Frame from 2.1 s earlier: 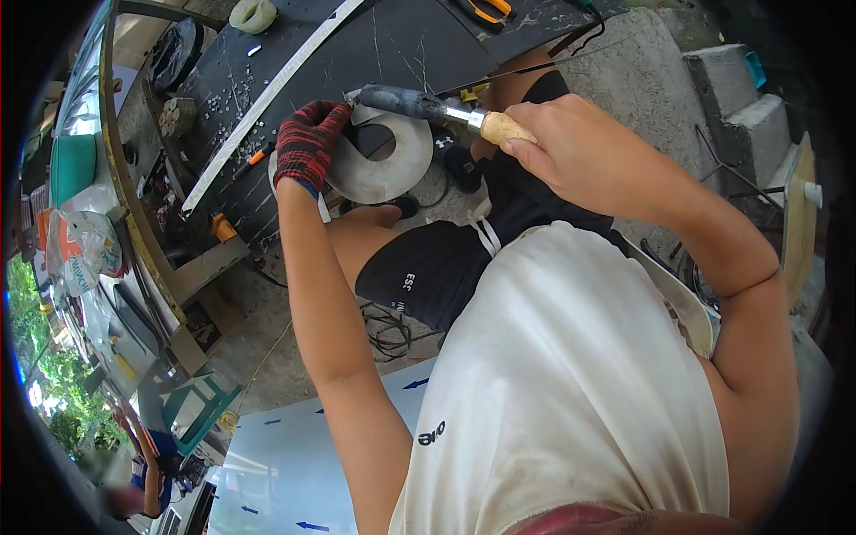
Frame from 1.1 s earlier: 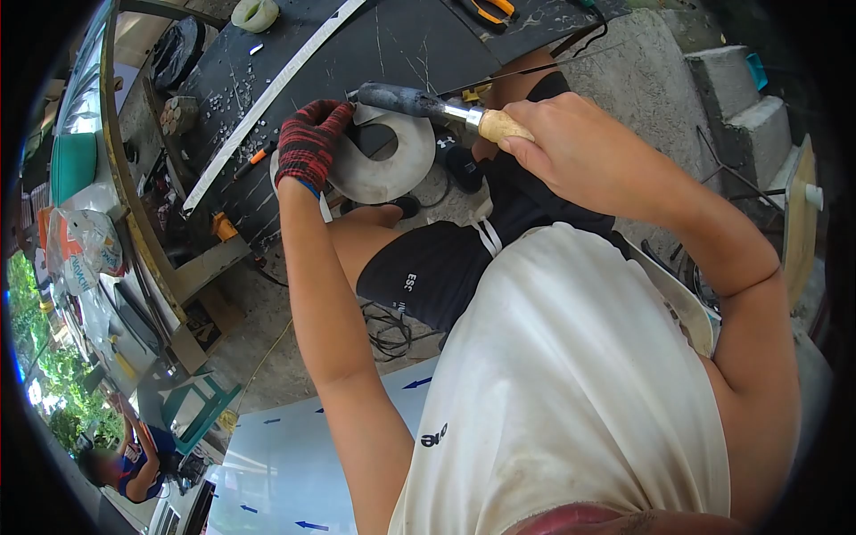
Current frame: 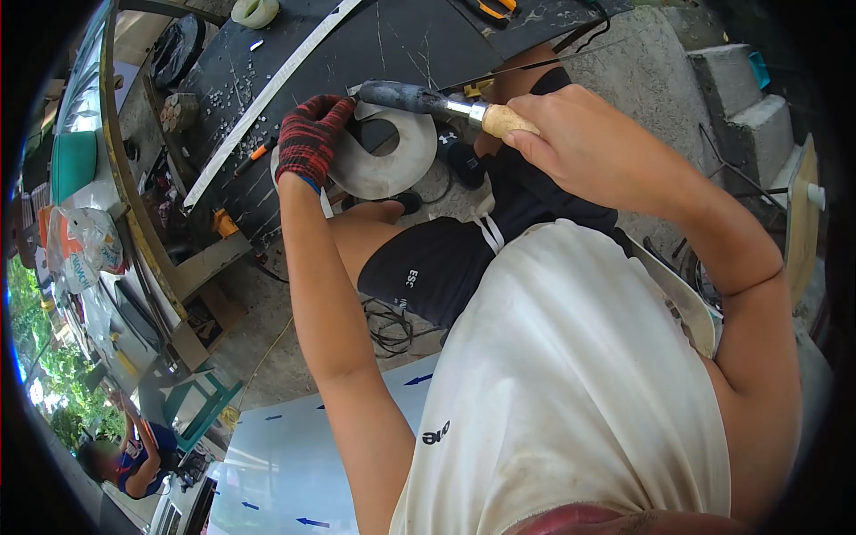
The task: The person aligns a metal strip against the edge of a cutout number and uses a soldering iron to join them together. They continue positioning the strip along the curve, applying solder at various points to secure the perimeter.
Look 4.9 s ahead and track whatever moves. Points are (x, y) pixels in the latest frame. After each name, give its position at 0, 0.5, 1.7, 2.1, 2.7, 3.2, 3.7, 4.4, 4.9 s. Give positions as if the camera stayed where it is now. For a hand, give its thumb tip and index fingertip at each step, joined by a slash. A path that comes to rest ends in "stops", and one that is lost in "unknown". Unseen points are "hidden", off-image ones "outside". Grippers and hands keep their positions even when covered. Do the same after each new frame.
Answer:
wooden-handled soldering iron: (455, 107) (455, 109) outside outside outside outside outside outside outside
right hand: (518, 137)/(525, 131) (517, 134)/(540, 137) (655, 0)/outside outside outside outside outside outside outside

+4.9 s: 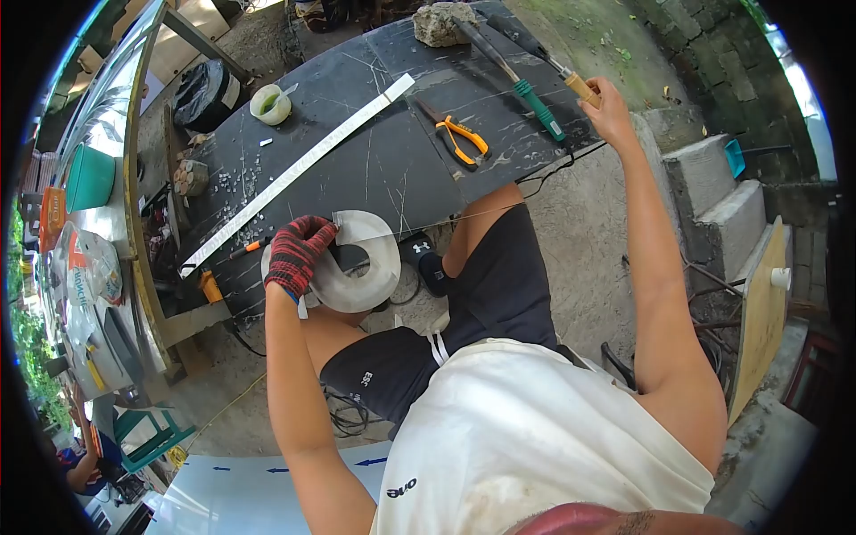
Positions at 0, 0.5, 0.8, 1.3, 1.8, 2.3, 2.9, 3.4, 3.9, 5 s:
wooden-handled soldering iron: (554, 63) (539, 63) (539, 65) (550, 70) (499, 78) (483, 82) stops
green-handled soldering iron: (522, 87) (522, 87) (522, 87) (522, 87) (522, 87) (522, 87) (522, 87) (521, 85) (538, 71) (528, 65)
right hand: (580, 102)/(587, 85) (559, 98)/(567, 82) (558, 97)/(563, 82) (568, 110)/(576, 92) (515, 127)/(526, 115) (499, 128)/(515, 115) (494, 122)/(512, 108) (519, 95)/(535, 81) (550, 86)/(553, 74) (533, 82)/(541, 66)

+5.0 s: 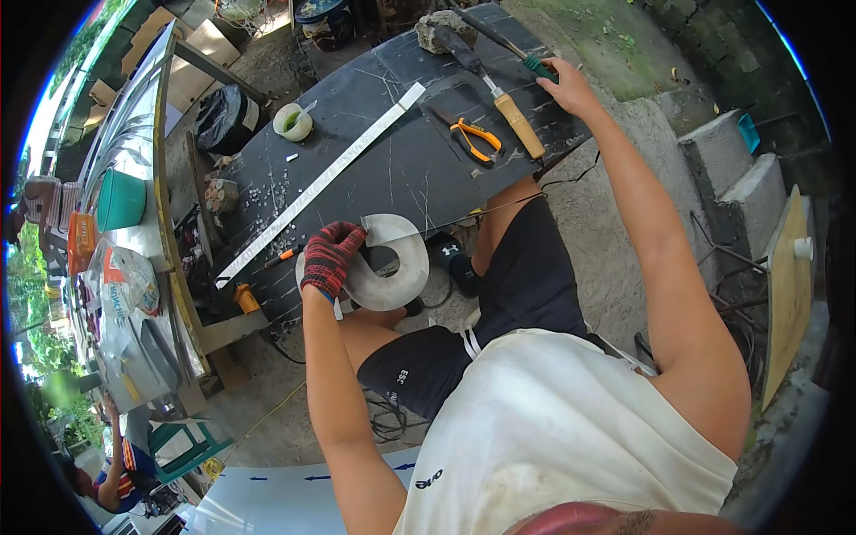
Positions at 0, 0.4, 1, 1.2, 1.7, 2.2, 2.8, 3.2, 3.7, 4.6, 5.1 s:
small solder piece: hidden hidden hidden hidden hidden hidden hidden hidden hidden (274, 203) (308, 193)
right hand: (537, 78)/(543, 61) (552, 61)/(558, 46) (451, 217)/(443, 206) (432, 236)/(423, 226) (366, 194)/(354, 187) (289, 215)/(285, 216) (277, 191)/(273, 190) (270, 210)/(267, 209) (271, 216)/(266, 211) (278, 204)/(276, 200) (308, 194)/(304, 188)

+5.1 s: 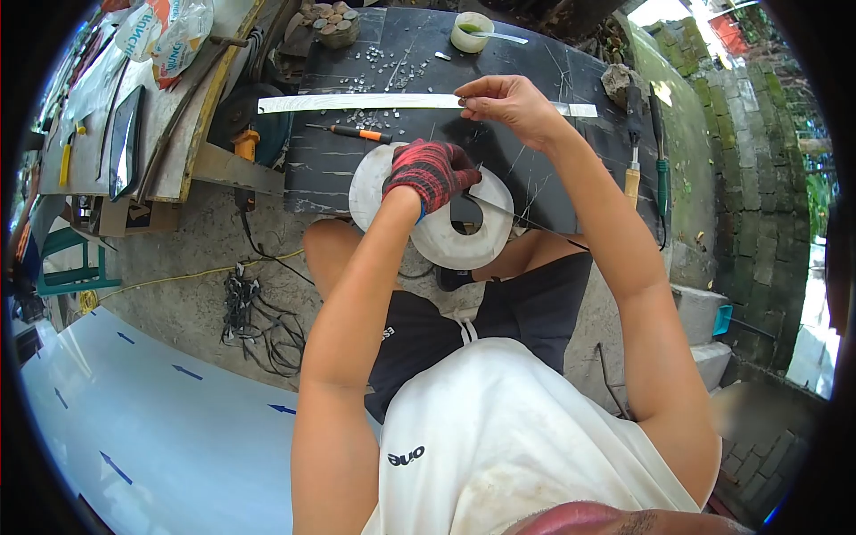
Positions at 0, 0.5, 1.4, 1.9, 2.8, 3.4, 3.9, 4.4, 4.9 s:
small solder piece: (461, 102) (480, 111) (495, 149) (482, 177) (497, 172) (478, 177) (479, 181) (477, 182) hidden
right hand: (466, 103)/(457, 94) (485, 114)/(475, 110) (502, 150)/(499, 147) (490, 183)/(490, 174) (502, 172)/(505, 175) (489, 181)/(492, 176) (496, 190)/(494, 183) (510, 140)/(514, 132) (511, 38)/(514, 25)

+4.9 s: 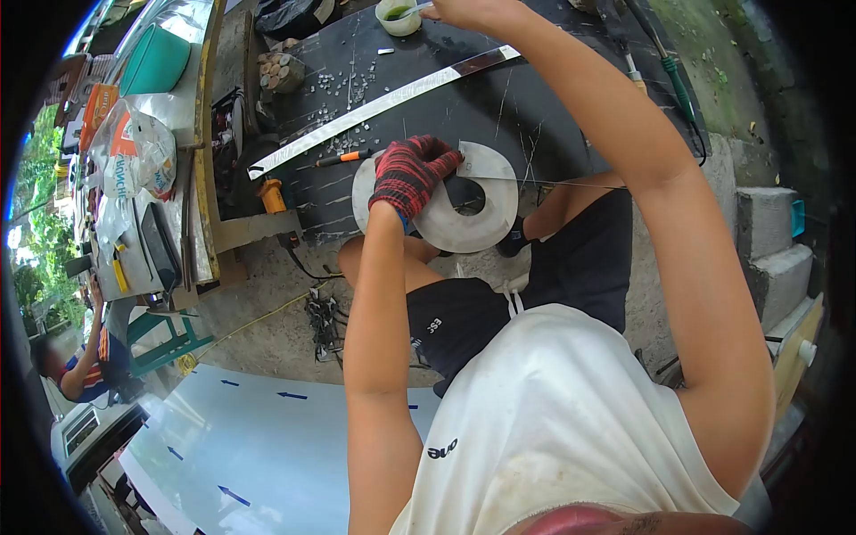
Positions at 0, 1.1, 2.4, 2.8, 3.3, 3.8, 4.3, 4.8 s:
thin metal flux applicator strip: (417, 8) hidden (492, 170) (504, 163) (491, 169) (506, 139) (477, 78) (451, 33)
right hand: (425, 6)/outside outside (511, 175)/(512, 160) (529, 167)/(530, 153) (515, 173)/(515, 160) (537, 144)/(534, 128) outside (432, 3)/outside

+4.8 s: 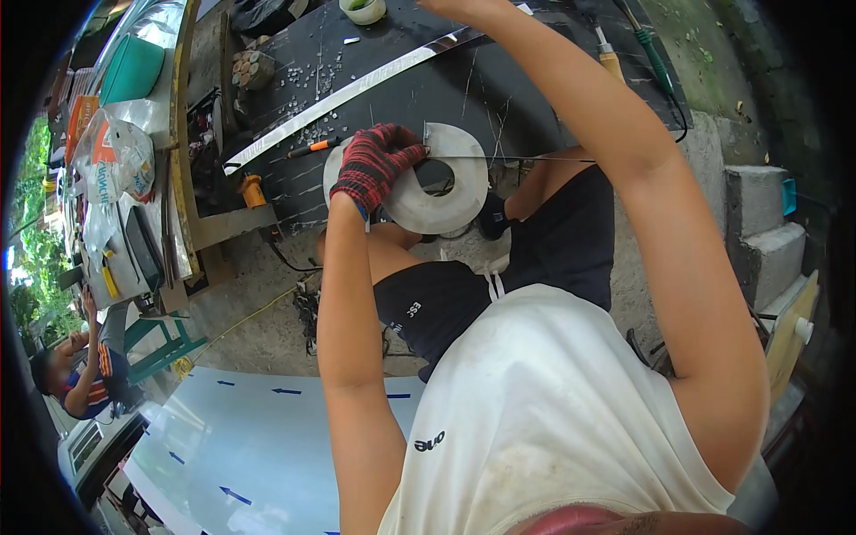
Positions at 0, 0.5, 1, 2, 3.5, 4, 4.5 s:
wooden-handled soldering iron: (602, 40) (602, 40) (610, 36) (517, 72) (503, 78) stops
thin metal flux applicator strip: (409, 16) outside hidden hidden hidden hidden hidden
right hand: outside (640, 34)/(648, 31) (613, 65)/(616, 59) (573, 38)/(556, 27) (567, 38)/(536, 38) stops

